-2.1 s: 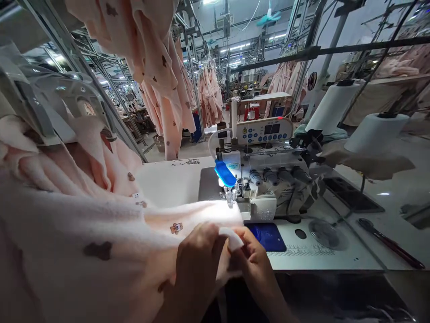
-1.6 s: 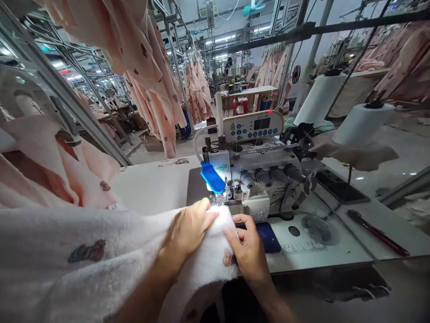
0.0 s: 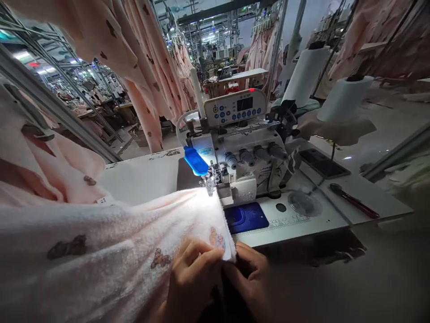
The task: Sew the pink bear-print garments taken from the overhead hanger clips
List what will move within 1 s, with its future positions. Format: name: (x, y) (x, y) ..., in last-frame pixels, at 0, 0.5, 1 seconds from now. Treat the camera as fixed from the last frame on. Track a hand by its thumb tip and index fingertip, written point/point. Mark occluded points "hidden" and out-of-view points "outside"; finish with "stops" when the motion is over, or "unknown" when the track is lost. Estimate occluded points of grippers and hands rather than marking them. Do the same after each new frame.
pink bear-print garment: (97, 251) (84, 264) (96, 251)
left hand: (217, 257)/(223, 253) (215, 267)/(225, 257) (207, 252)/(217, 235)
right hand: (224, 259)/(229, 275) (237, 257)/(226, 239) (234, 249)/(223, 247)

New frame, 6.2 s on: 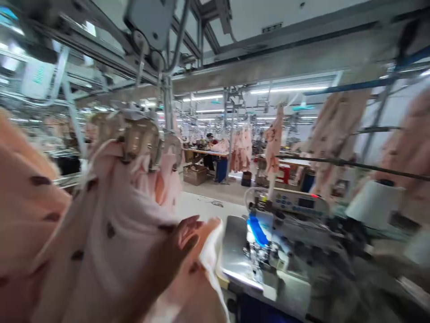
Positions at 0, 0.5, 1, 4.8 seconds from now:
pink bear-print garment: (24, 206) (63, 234) (95, 257) outside

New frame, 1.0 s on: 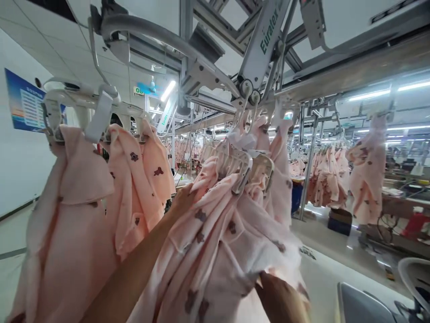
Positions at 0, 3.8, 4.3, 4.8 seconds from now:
pink bear-print garment: (202, 256) (115, 225) (176, 255) (255, 295)
right hand: (252, 275)/(251, 282) outside unknown

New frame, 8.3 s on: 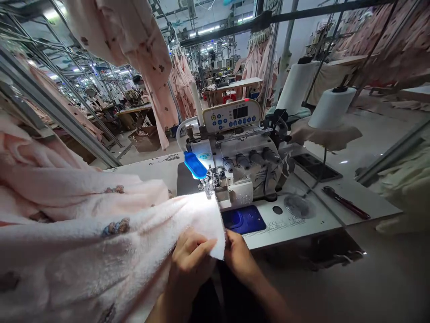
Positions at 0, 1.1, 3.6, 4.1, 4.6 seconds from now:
pink bear-print garment: (101, 260) (77, 275) hidden hidden hidden
left hand: (209, 248)/(217, 244) (215, 262)/(213, 249) (89, 239)/(87, 209) unknown
right hand: (211, 243)/(212, 240) (226, 262)/(219, 260) unknown

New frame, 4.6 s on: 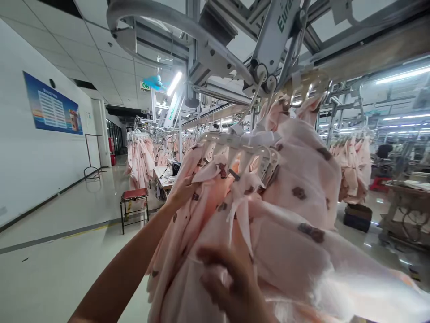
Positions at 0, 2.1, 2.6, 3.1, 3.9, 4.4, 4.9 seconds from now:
pink bear-print garment: (208, 242) (114, 213) (242, 317) (233, 261) (266, 268) (279, 270) (290, 279)
right hand: (199, 250)/(199, 229) (173, 277)/(149, 297) outside outside outside outside outside

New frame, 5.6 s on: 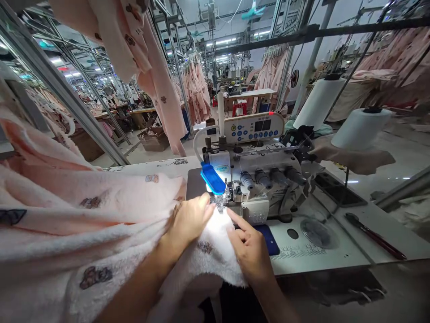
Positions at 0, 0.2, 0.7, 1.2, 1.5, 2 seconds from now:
pink bear-print garment: (94, 265) (103, 261) (109, 276) (105, 287) (95, 288) (101, 279)
left hand: (210, 202)/(206, 207) (214, 214)/(210, 209) (224, 280)/(232, 267) (229, 303)/(238, 288) (224, 301)/(236, 287) (209, 276)/(225, 256)
right hand: (228, 226)/(225, 211) (228, 231)/(228, 214) (226, 265)/(228, 268) (238, 292)/(232, 307) (247, 289)/(240, 265) (246, 278)/(234, 274)

